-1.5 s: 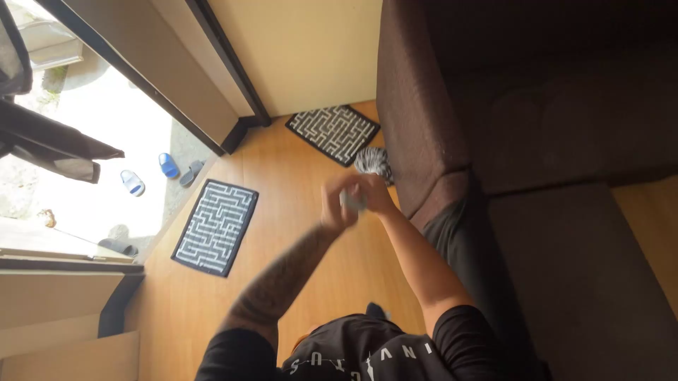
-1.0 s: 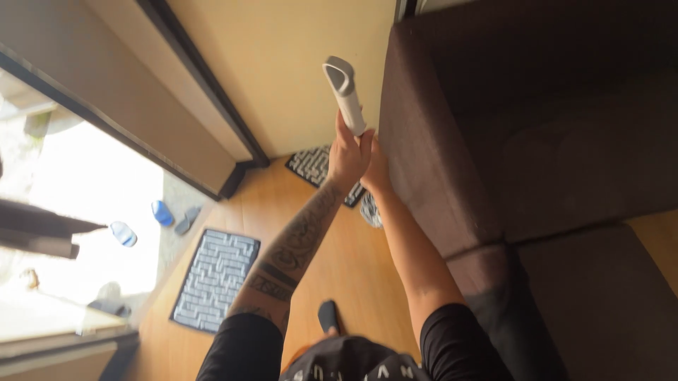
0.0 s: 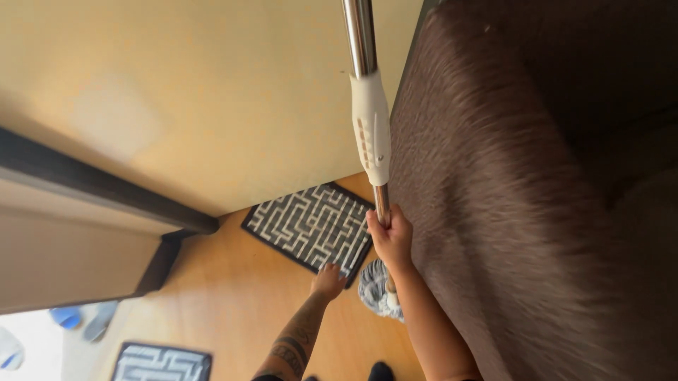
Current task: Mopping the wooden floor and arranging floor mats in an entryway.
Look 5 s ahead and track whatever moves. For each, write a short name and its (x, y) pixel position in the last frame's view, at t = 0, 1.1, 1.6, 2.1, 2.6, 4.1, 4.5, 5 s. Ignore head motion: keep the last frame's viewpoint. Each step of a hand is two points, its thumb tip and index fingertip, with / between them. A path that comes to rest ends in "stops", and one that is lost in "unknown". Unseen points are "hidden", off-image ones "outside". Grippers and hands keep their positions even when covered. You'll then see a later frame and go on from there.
string mop with white and metal handle: (380, 190) (384, 196) (383, 241) (329, 312) outside outside outside outside
black maze-pattern floor mat: (310, 229) (300, 254) outside outside stops
left hand: (348, 277)/(340, 264) (299, 299)/(303, 295) outside outside unknown
right hand: (367, 212)/(377, 221) (369, 210)/(378, 216) (365, 275)/(377, 262) (346, 340)/(355, 333) outside outside outside outside

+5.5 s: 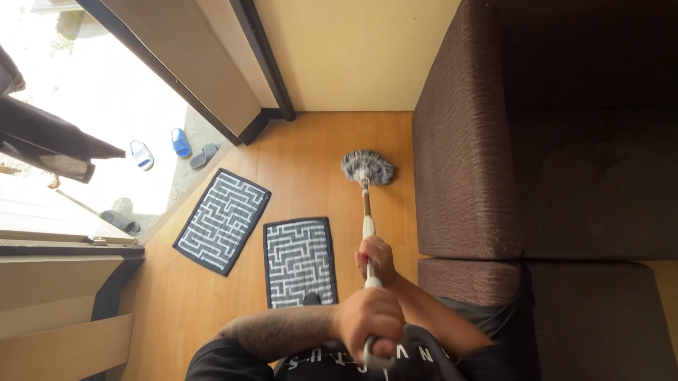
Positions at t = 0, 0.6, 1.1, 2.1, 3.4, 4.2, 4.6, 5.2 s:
string mop with white and metal handle: (369, 225) (359, 240) (338, 195) (267, 190) (173, 231) (176, 208) (180, 192) (186, 192)
left hand: (394, 344)/(386, 341) (389, 374)/(393, 368) (369, 283)/(368, 278) (271, 262)/(267, 266) (72, 363)/(95, 361) (103, 323)/(116, 327) (126, 291)/(137, 288) (171, 292)/(181, 286)
right hand: (355, 252)/(367, 258) (348, 264)/(363, 270) (331, 220)/(341, 223) (275, 195)/(288, 187) (194, 247)/(196, 246) (195, 234)/(199, 232) (205, 215)/(207, 214) (209, 214)/(207, 212)

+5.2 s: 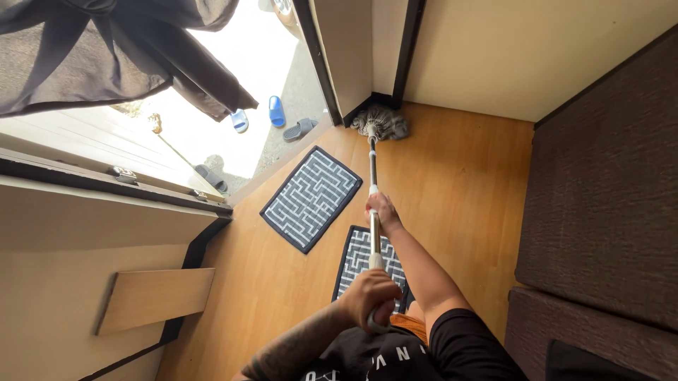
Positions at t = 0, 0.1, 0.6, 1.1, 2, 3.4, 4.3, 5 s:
string mop with white and metal handle: (374, 190) (372, 192) (401, 232) (438, 261) (542, 280) (610, 224) (587, 240) (408, 276)
left hand: (384, 305)/(394, 302) (379, 305)/(389, 300) outside/(382, 380) outside outside (617, 350)/(619, 344) outside/(583, 364) outside/(301, 359)
right hand: (367, 210)/(368, 208) (364, 211)/(366, 210) (380, 248)/(386, 246) (412, 273)/(417, 270) (496, 280)/(503, 286) (550, 228)/(561, 229) (532, 245)/(542, 244) (384, 291)/(386, 280)

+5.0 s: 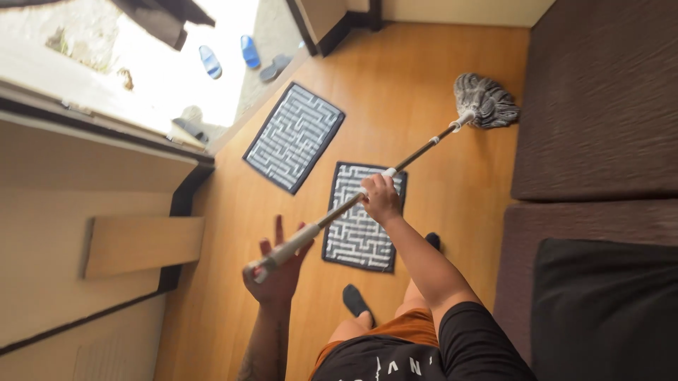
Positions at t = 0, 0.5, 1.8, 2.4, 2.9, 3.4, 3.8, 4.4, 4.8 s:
string mop with white and metal handle: (383, 178) (335, 209) (338, 226) (278, 226) (291, 174) (309, 154) (309, 130) (290, 176) (215, 184)
black maze-pattern floor mat: (362, 222) (362, 222) (382, 233) (428, 215) (470, 98) (451, 49) stops
left hand: (245, 265)/(267, 240) (301, 229)/(300, 220) (325, 240)/(315, 236) (274, 223)/(263, 226) (290, 166)/(280, 167) (308, 147)/(297, 149) (329, 123)/(312, 126) (98, 212)/(166, 154) outside/(56, 302)
right hand: (361, 195)/(361, 184) (323, 230)/(317, 222) (388, 239)/(391, 239) (442, 212)/(442, 205) (477, 68)/(478, 62) (428, 79)/(414, 82) (382, 116)/(387, 109) (310, 183)/(309, 181) (262, 169)/(261, 167)

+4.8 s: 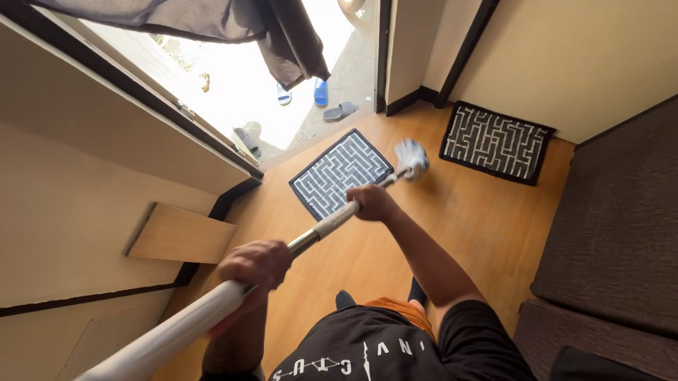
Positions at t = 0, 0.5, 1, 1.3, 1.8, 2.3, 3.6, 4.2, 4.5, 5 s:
string mop with white and metal handle: (341, 216) (364, 218) (390, 191) (405, 154) (422, 131) (430, 144) (393, 188) (392, 232) (397, 235) (394, 239)
left hand: (222, 322)/(264, 281) (367, 307)/(359, 283) (383, 322)/(383, 307) (396, 248)/(392, 231) (431, 222)/(423, 202) (444, 229)/(435, 217) (364, 294)/(374, 279) (329, 220)/(321, 224) (332, 221)/(321, 227) (327, 213)/(329, 220)
right hand: (351, 204)/(351, 202) (353, 217)/(363, 206) (381, 199)/(384, 194) (393, 167)/(396, 162) (404, 148)/(409, 142) (410, 159)/(414, 155) (378, 205)/(387, 193) (380, 248)/(385, 241) (382, 254)/(388, 248) (379, 256)/(387, 252)

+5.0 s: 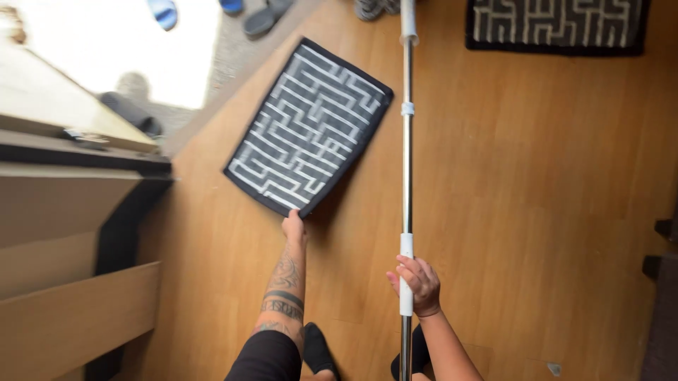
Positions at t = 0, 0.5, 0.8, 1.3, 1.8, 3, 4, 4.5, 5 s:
string mop with white and metal handle: (407, 238) (400, 219) (391, 239) outside outside (398, 206) outside outside outside
black maze-pattern floor mat: (308, 126) (309, 272) (277, 368) outside stops
left hand: (294, 202)/(300, 210) (294, 304)/(291, 309) outside outside unknown
right hand: (387, 270)/(400, 267) (380, 249)/(390, 238) (370, 275)/(379, 260) (326, 370)/(333, 347) outside (374, 210)/(375, 203) (366, 323)/(373, 323) (331, 374)/(336, 372) outside

